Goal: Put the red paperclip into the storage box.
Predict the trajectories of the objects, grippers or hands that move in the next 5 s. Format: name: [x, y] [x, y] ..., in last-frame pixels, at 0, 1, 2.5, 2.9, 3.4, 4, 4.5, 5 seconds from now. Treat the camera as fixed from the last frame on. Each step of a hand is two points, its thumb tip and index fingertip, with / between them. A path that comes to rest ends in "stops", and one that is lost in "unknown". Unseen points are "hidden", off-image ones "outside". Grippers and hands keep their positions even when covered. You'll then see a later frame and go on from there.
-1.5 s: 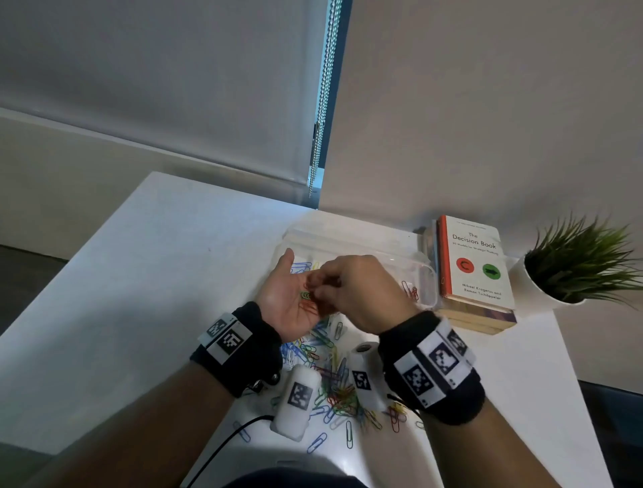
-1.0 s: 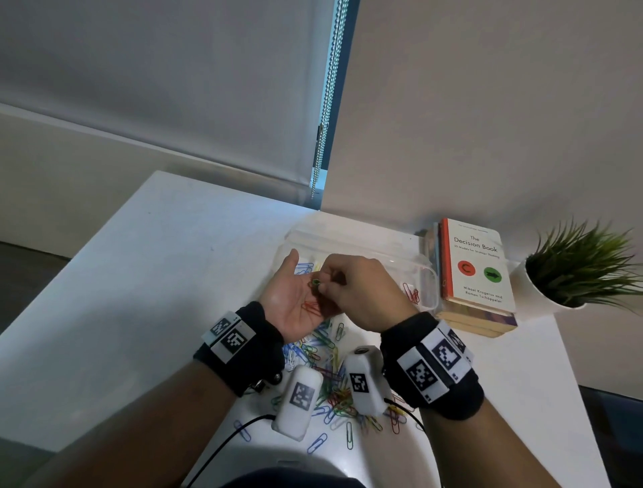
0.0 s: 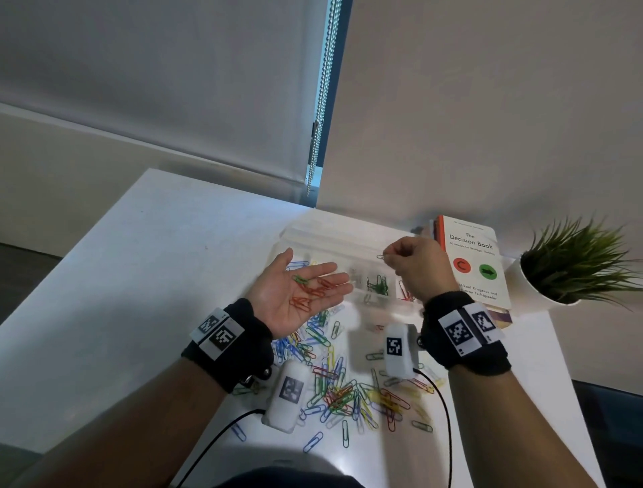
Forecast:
small bunch of red paperclips: [311, 295] [310, 302] [303, 306] [301, 305] [303, 307] hidden hidden hidden
left hand: [296, 250]/[339, 272] [294, 249]/[346, 278] [288, 250]/[336, 274] [287, 249]/[334, 274] [292, 250]/[335, 279] [287, 251]/[339, 279] [300, 252]/[344, 275] [319, 261]/[335, 273]
right hand: [388, 256]/[385, 259] [333, 259]/[332, 259] [318, 283]/[310, 282] [308, 284]/[297, 279] [312, 292]/[304, 287] [309, 309]/[302, 311] [325, 295]/[311, 294] [419, 269]/[413, 269]

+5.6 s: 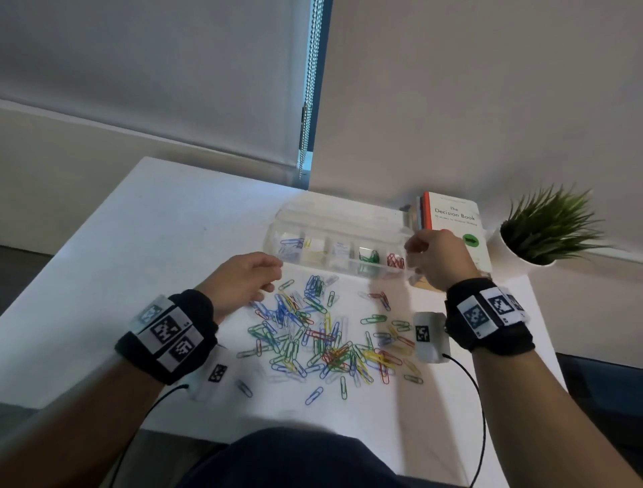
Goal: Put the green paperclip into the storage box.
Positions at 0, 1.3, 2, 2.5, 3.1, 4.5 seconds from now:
pile of colored paperclips: [323, 342] [319, 333] [322, 331] [306, 324] [307, 321] [335, 348]
left hand: [281, 269]/[285, 267] [282, 353]/[269, 286] [296, 310]/[267, 294] [285, 286]/[283, 281] [312, 265]/[319, 268] [315, 263]/[339, 261]
right hand: [411, 257]/[405, 251] [365, 338]/[393, 319] [350, 332]/[365, 321] [313, 369]/[302, 300] [320, 323]/[309, 318] [333, 253]/[324, 246]

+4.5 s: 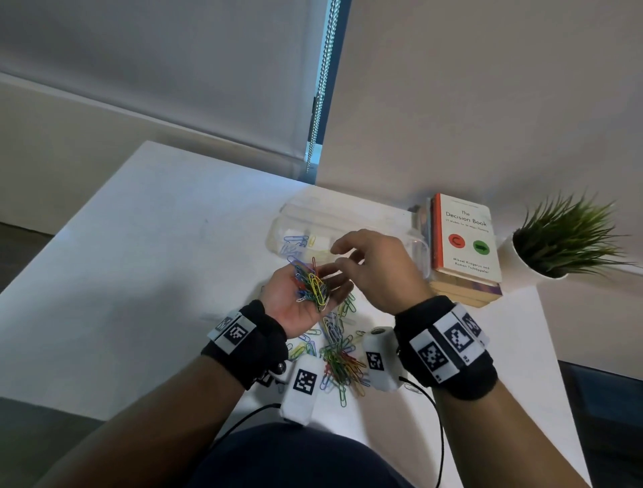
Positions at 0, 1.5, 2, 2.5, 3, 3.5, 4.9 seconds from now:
handful of mixed paperclips: [311, 287] [302, 281] [290, 280] [294, 279] [318, 289] stops
blue paperclip: hidden [351, 239] [327, 233] hidden hidden hidden hidden
red paperclip: [313, 265] [309, 257] [297, 256] [300, 255] [331, 263] [339, 270] [368, 256]
left hand: [320, 266]/[345, 266] [310, 256]/[327, 265] [297, 255]/[315, 261] [299, 255]/[319, 262] [331, 262]/[348, 275] [343, 265]/[356, 279] [347, 270]/[349, 276]
right hand: [340, 258]/[331, 250] [361, 228]/[358, 224] [341, 226]/[338, 225] [320, 239]/[318, 238] [337, 251]/[338, 256] [343, 260]/[344, 260] [379, 249]/[375, 247]

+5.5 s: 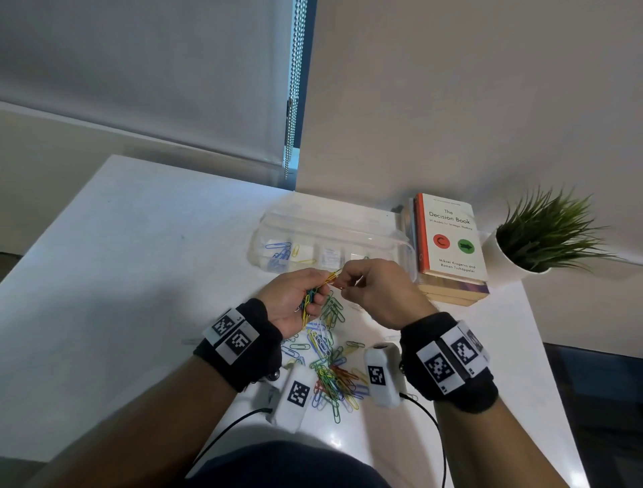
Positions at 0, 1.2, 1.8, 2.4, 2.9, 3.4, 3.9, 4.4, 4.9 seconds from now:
handful of mixed paperclips: [308, 301] [304, 292] [302, 297] [304, 285] [304, 289] [302, 289] [305, 290] [304, 283] [306, 282]
red paperclip: [337, 283] [349, 291] [349, 273] [352, 265] [354, 262] [353, 258] [350, 263] [347, 252] [347, 248]
yellow paperclip: [333, 275] [337, 282] [339, 272] [340, 266] [342, 267] [343, 266] [344, 267] [337, 260] [340, 263]
left hand: [327, 276]/[330, 279] [330, 272]/[327, 275] [326, 272]/[323, 273] [326, 265]/[324, 269] [328, 269]/[325, 273] [328, 268]/[324, 272] [329, 268]/[329, 273] [326, 262]/[320, 266] [328, 263]/[324, 269]
right hand: [343, 288]/[340, 290] [354, 292]/[349, 295] [353, 281]/[351, 281] [359, 272]/[352, 267] [366, 264]/[364, 259] [379, 257]/[371, 253] [364, 262]/[362, 261] [362, 264]/[361, 264] [353, 273]/[354, 265]

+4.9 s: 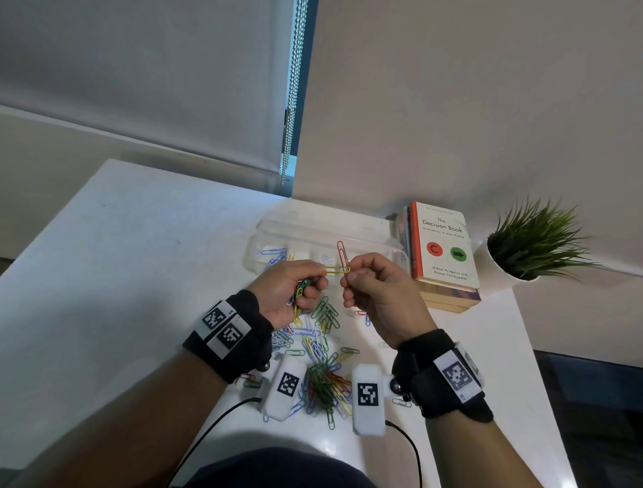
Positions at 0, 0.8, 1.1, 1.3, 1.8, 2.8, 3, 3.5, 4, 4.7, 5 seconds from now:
handful of mixed paperclips: [302, 288] hidden hidden hidden hidden hidden hidden [312, 262] [323, 260] stops
red paperclip: [343, 255] [336, 255] [336, 256] [332, 257] [337, 256] [343, 277] [342, 282] [355, 264] [367, 254] stops
yellow paperclip: [336, 270] [337, 277] [335, 286] [339, 282] [346, 276] [351, 278] [354, 275] [370, 270] [358, 267] [369, 261] [357, 266]
left hand: [324, 269]/[320, 275] [335, 262]/[337, 271] [333, 265]/[336, 274] [330, 264]/[335, 272] [332, 260]/[333, 278] [337, 263]/[344, 268] [338, 273]/[348, 286] [334, 265]/[338, 277] [344, 258]/[348, 272] stops
right hand: [349, 279]/[350, 271] [345, 279]/[345, 270] [330, 296]/[326, 281] [333, 292]/[330, 297] [346, 279]/[345, 290] [355, 280]/[346, 290] [361, 280]/[349, 288] [375, 274]/[364, 282] [362, 274]/[355, 283] [374, 263]/[365, 276] [364, 266]/[358, 280]

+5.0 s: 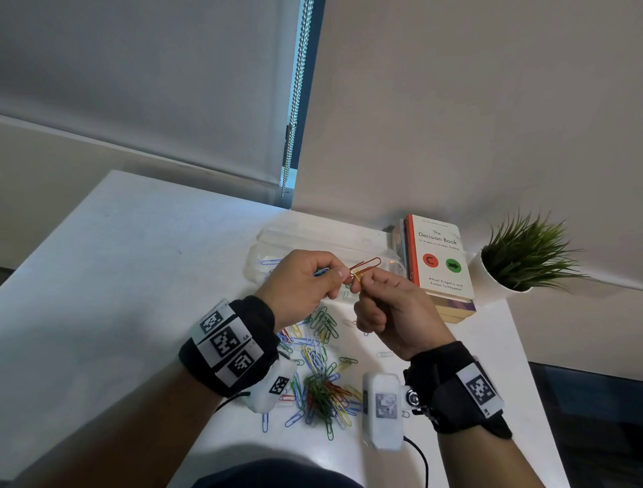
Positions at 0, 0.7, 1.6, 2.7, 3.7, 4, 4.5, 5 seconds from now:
handful of mixed paperclips: [320, 272] [319, 269] [317, 269] [287, 275] [283, 281] stops
red paperclip: [366, 266] [363, 266] [362, 273] [319, 272] [317, 285] [384, 272] hidden hidden
yellow paperclip: [357, 277] [350, 278] [346, 278] [388, 269] hidden hidden hidden hidden
left hand: [343, 268]/[348, 283] [339, 264]/[342, 283] [336, 265]/[336, 284] [301, 271]/[307, 286] [306, 280]/[308, 295] [293, 256]/[306, 261] [286, 253]/[305, 250] [279, 259]/[297, 254]
right hand: [363, 277]/[357, 290] [356, 283]/[351, 293] [353, 281]/[350, 292] [392, 274]/[391, 277] [329, 278]/[327, 281] [396, 264]/[391, 267] [308, 290]/[320, 292] [307, 292]/[309, 293]

